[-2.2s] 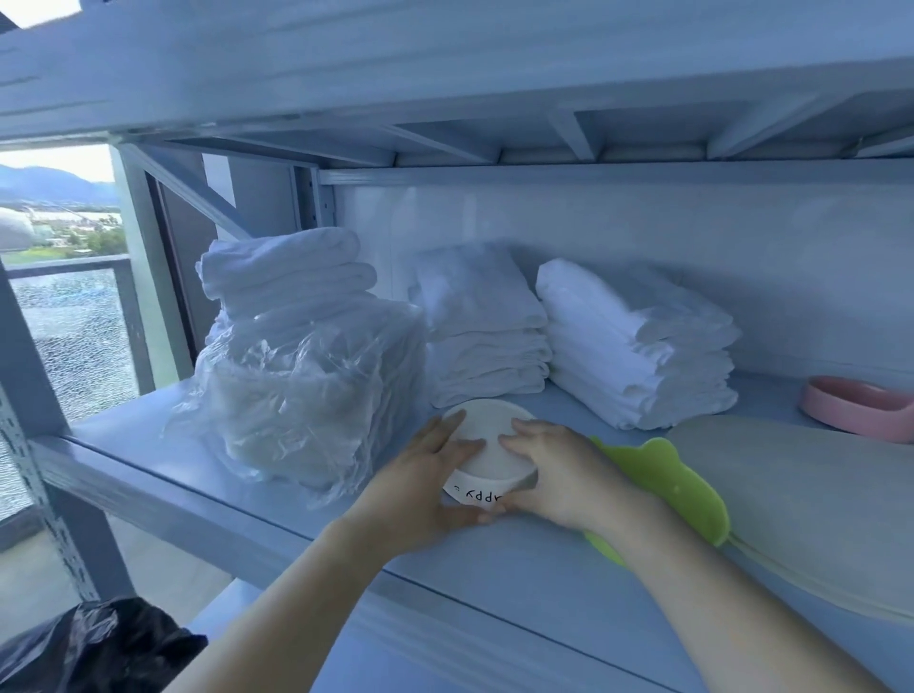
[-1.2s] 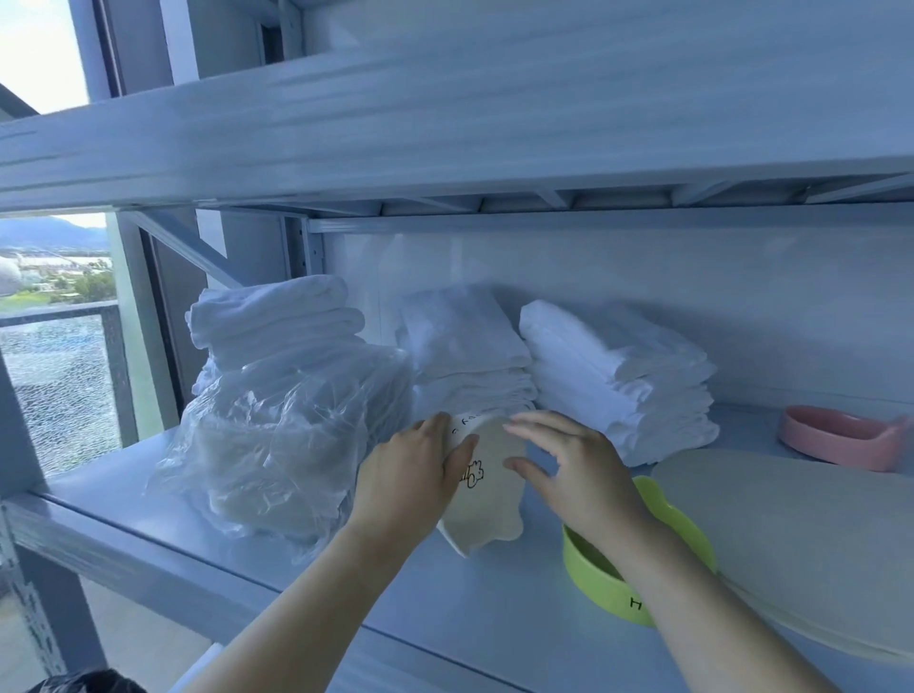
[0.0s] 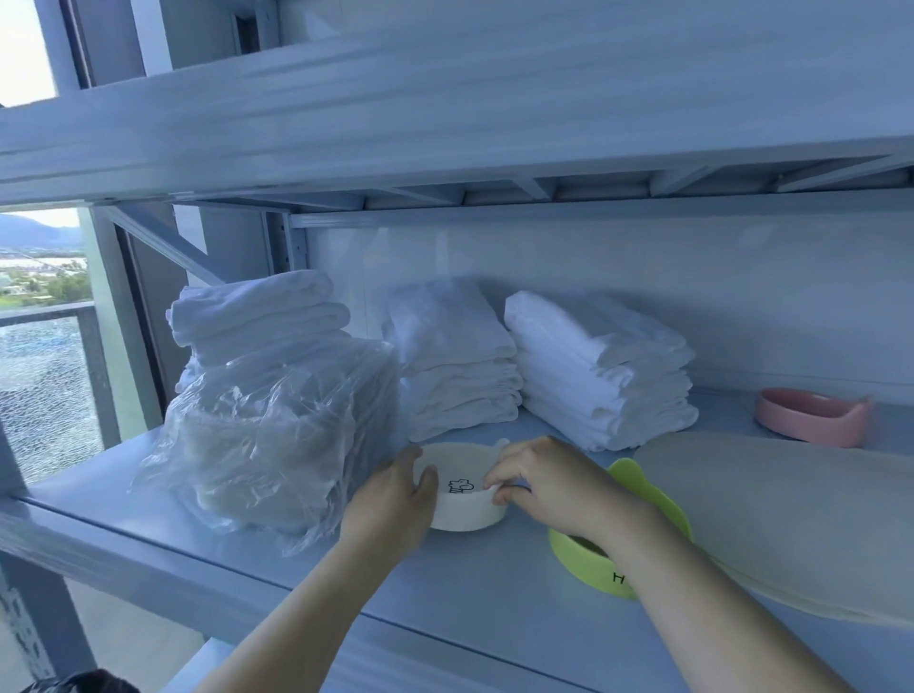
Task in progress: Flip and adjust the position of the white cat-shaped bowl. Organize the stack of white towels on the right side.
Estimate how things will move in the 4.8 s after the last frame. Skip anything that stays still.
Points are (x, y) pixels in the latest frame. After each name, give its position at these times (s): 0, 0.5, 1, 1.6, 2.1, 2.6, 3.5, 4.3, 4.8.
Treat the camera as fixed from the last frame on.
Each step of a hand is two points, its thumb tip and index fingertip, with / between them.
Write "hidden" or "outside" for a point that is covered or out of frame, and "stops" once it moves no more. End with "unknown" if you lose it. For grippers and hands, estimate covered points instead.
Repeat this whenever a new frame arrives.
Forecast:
stack of folded white towels: (600, 369) (600, 369) (600, 369) (600, 369) (596, 371) (581, 367) (574, 366) (572, 362) (583, 360)
left hand: (425, 461)/(420, 441) (464, 463)/(465, 436) (601, 397)/(600, 360) (640, 403)/(631, 328) (613, 410)/(611, 343) (563, 398)/(578, 348) (563, 407)/(572, 332) (549, 406)/(560, 332) (488, 405)/(501, 345)
right hand: (493, 490)/(484, 489) (507, 471)/(502, 446) (660, 409)/(653, 388) (663, 399)/(658, 349) (642, 411)/(626, 331) (631, 412)/(611, 348) (620, 422)/(608, 345) (604, 401)/(596, 351) (537, 389)/(529, 344)

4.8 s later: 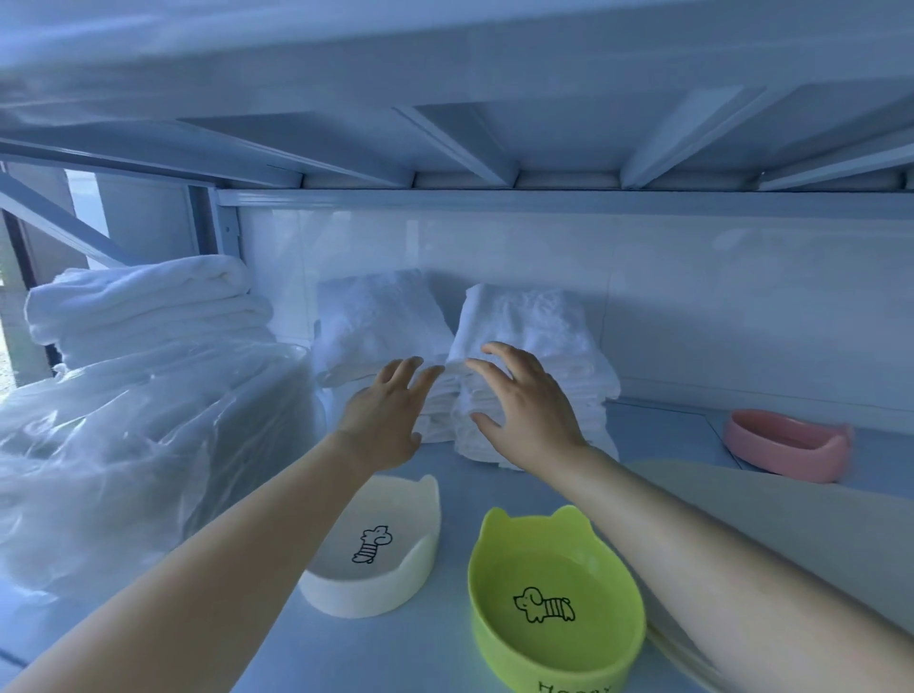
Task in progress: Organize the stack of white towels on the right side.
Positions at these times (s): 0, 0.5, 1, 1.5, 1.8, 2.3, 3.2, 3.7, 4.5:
left hand: (419, 427)/(437, 356) (420, 424)/(428, 348) (378, 410)/(406, 343) (337, 398)/(379, 348) (343, 409)/(372, 342) (353, 413)/(368, 334) (339, 413)/(366, 340) (324, 393)/(347, 331) (213, 422)/(243, 353)
right hand: (475, 412)/(469, 357) (441, 405)/(433, 350) (432, 390)/(425, 338) (408, 396)/(404, 369) (400, 413)/(385, 353) (401, 406)/(382, 355) (401, 417)/(384, 378) (383, 405)/(380, 360) (265, 422)/(265, 369)

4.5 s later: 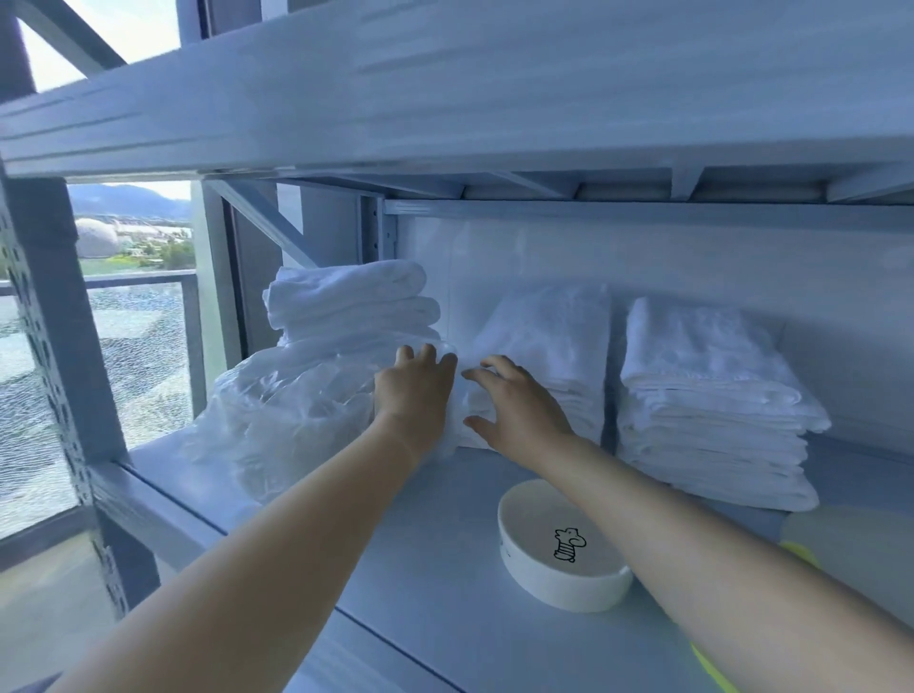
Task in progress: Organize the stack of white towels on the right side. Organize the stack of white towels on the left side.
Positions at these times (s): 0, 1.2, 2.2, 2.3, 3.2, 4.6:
tall stack of thick white towels: (353, 310) (353, 310) (360, 327) (360, 328) (373, 332) (371, 321)
clear plastic bag of trays: (314, 417) (314, 417) (314, 417) (314, 417) (314, 417) (258, 431)
left hand: (420, 410)/(445, 350) (361, 326)/(347, 278) (338, 312)/(332, 276) (334, 313)/(325, 278) (325, 308)/(332, 282) (256, 372)/(253, 349)
right hand: (465, 414)/(464, 366) (398, 365)/(390, 315) (368, 338)/(348, 274) (367, 339)/(345, 271) (405, 324)/(389, 285) (321, 385)/(315, 384)

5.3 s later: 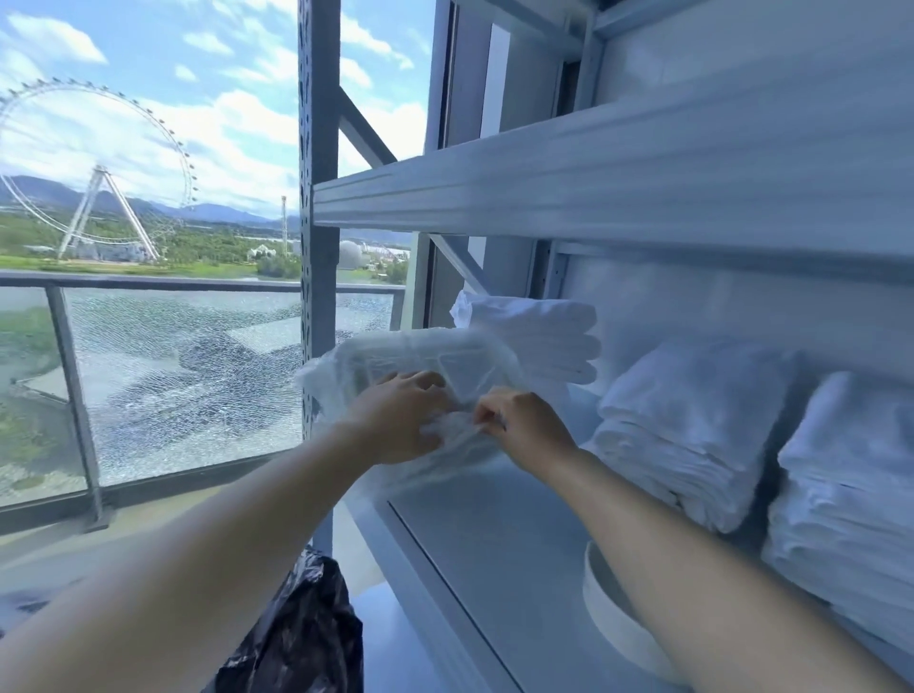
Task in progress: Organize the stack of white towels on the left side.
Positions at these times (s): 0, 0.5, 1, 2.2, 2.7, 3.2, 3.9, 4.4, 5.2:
tall stack of thick white towels: (528, 347) (528, 347) (528, 347) (528, 347) (508, 356) (509, 356) (515, 357) (510, 355) (510, 350)
clear plastic bag of trays: (417, 407) (468, 447) (499, 445) stops
left hand: (444, 433)/(456, 402) (488, 423)/(480, 401) (551, 399)/(543, 381) (449, 357)/(452, 338) (452, 411)/(456, 357) (455, 398)/(465, 377) (467, 400)/(471, 377) (470, 386)/(472, 366) (472, 350)/(480, 348)
right hand: (486, 423)/(480, 426) (536, 417)/(529, 423) (576, 436)/(569, 410) (467, 347)/(466, 318) (489, 376)/(459, 323) (505, 373)/(469, 326) (513, 368)/(495, 316) (513, 367)/(497, 313) (510, 352)/(506, 311)

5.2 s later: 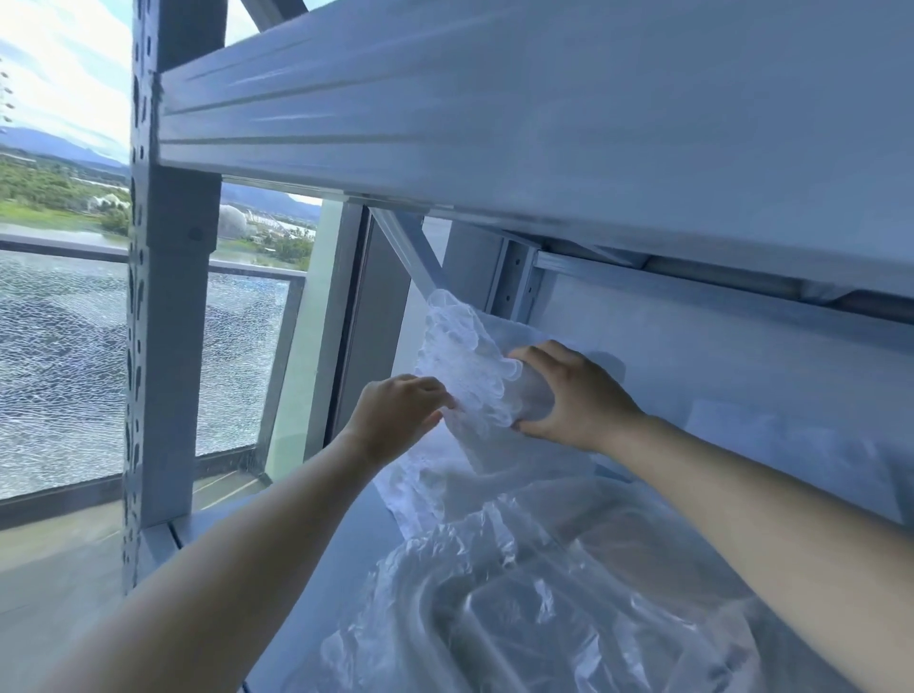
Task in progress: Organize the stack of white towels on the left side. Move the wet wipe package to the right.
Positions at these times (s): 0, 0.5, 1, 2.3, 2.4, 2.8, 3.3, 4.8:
left hand: (443, 410)/(454, 407) (437, 440)/(444, 397) (465, 402)/(466, 363) unknown
right hand: (513, 424)/(506, 356) (498, 441)/(481, 362) (527, 420)/(526, 361) unknown

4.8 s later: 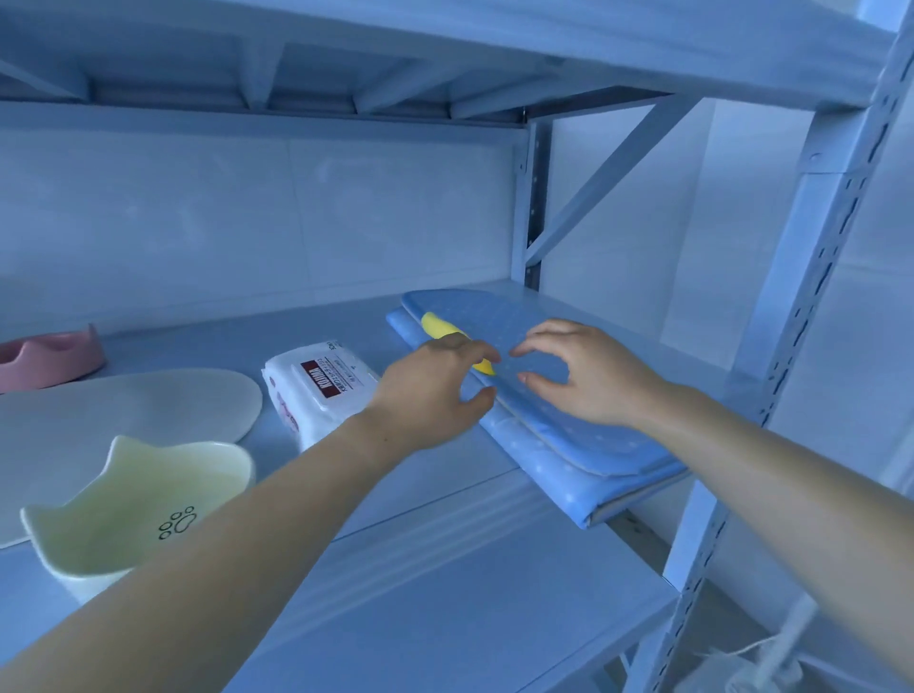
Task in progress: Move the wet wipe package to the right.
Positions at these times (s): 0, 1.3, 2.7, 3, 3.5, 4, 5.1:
white wet wipe package: (323, 391) (323, 391) (360, 362) (367, 342) (375, 338) (418, 327) (400, 314)
left hand: (492, 386)/(499, 356) (585, 377)/(576, 359) (378, 391)/(367, 333) (381, 366)/(375, 325) (393, 358)/(386, 321) (435, 343)/(436, 312) (386, 342)/(404, 314)
right hand: (521, 377)/(510, 356) (617, 380)/(592, 358) (378, 371)/(376, 348) (385, 350)/(383, 329) (400, 343)/(392, 315) (447, 328)/(437, 303) (431, 326)/(411, 319)

